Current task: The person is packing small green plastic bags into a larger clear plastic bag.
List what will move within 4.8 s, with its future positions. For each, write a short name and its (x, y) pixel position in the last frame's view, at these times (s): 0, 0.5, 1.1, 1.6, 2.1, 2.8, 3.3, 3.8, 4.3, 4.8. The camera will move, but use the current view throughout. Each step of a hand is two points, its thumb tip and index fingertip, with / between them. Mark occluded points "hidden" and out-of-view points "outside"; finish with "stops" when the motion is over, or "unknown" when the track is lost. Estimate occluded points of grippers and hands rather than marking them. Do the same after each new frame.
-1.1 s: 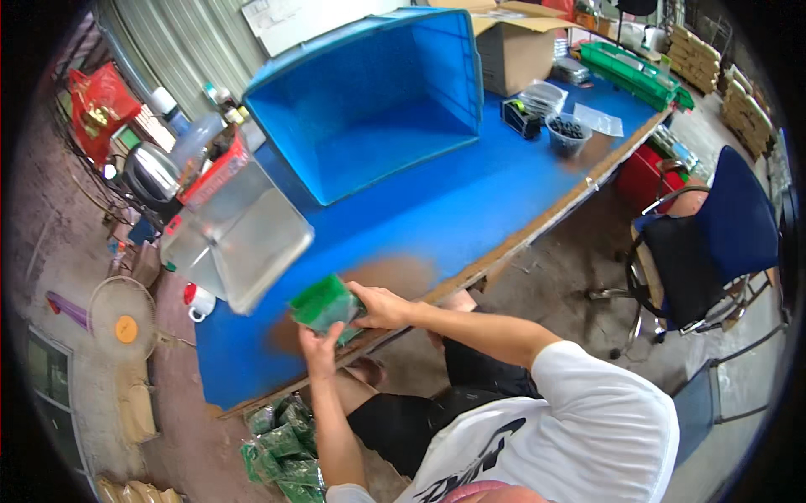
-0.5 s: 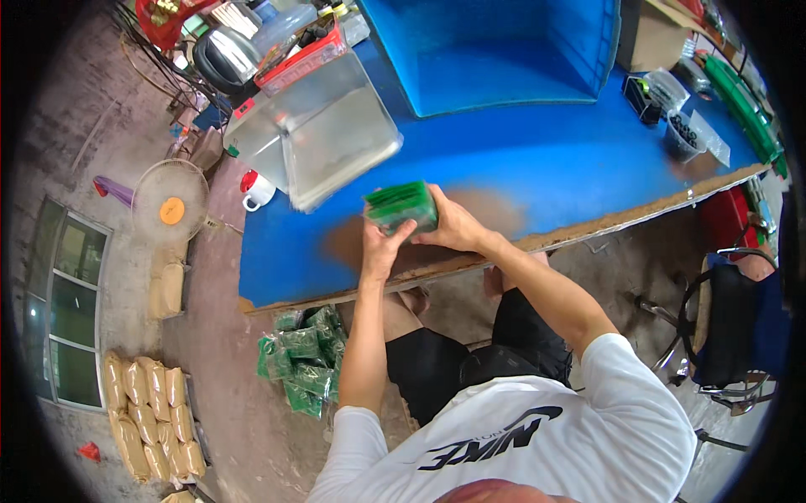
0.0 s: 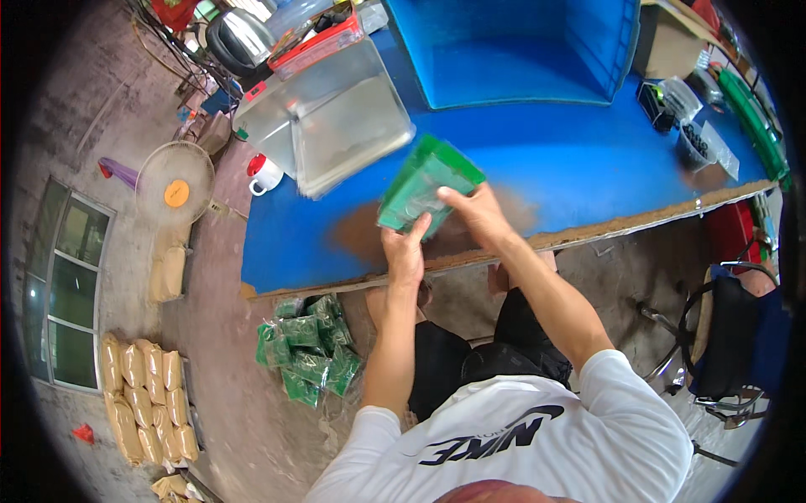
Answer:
stack of small green plastic bags: (428, 186) (439, 199) (442, 209) (441, 219) (432, 244) (390, 119) stops
large blue plastic crate: (516, 44) (516, 44) (516, 44) (516, 44) (516, 44) (517, 31) (535, 47) (533, 26) stops
left hand: (434, 216)/(412, 192) (442, 226)/(410, 192) (449, 226)/(434, 198) (418, 235)/(417, 219) (430, 265)/(430, 256) (384, 125)/(378, 128) (367, 141)/(342, 144) (376, 193)/(373, 194) (377, 189)/(375, 190) (367, 181)/(365, 183)
right hand: (438, 195)/(445, 174) (466, 205)/(467, 167) (450, 222)/(451, 191) (440, 245)/(447, 215) (448, 263)/(450, 242) (422, 98)/(439, 66) (440, 86)/(457, 67) (402, 89)/(405, 85) (422, 98)/(426, 96) (664, 290)/(673, 285)

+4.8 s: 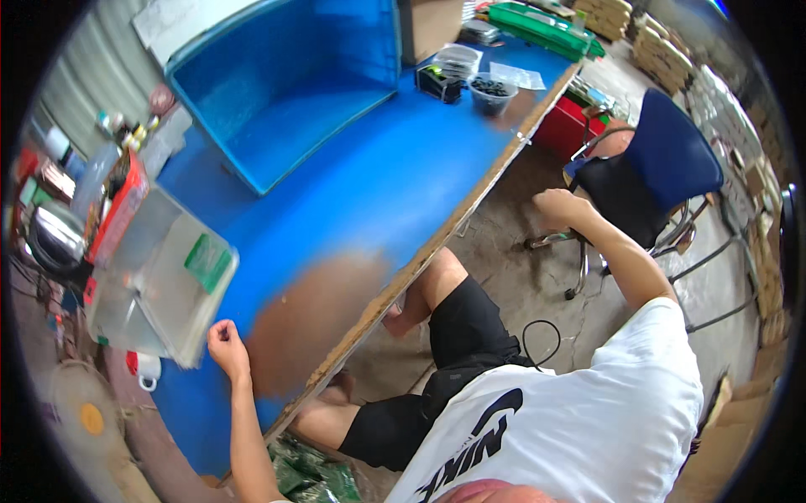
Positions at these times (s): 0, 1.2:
left hand: (229, 322)/(228, 324) (257, 338)/(234, 322)
right hand: (538, 228)/(543, 217) (426, 98)/(432, 87)

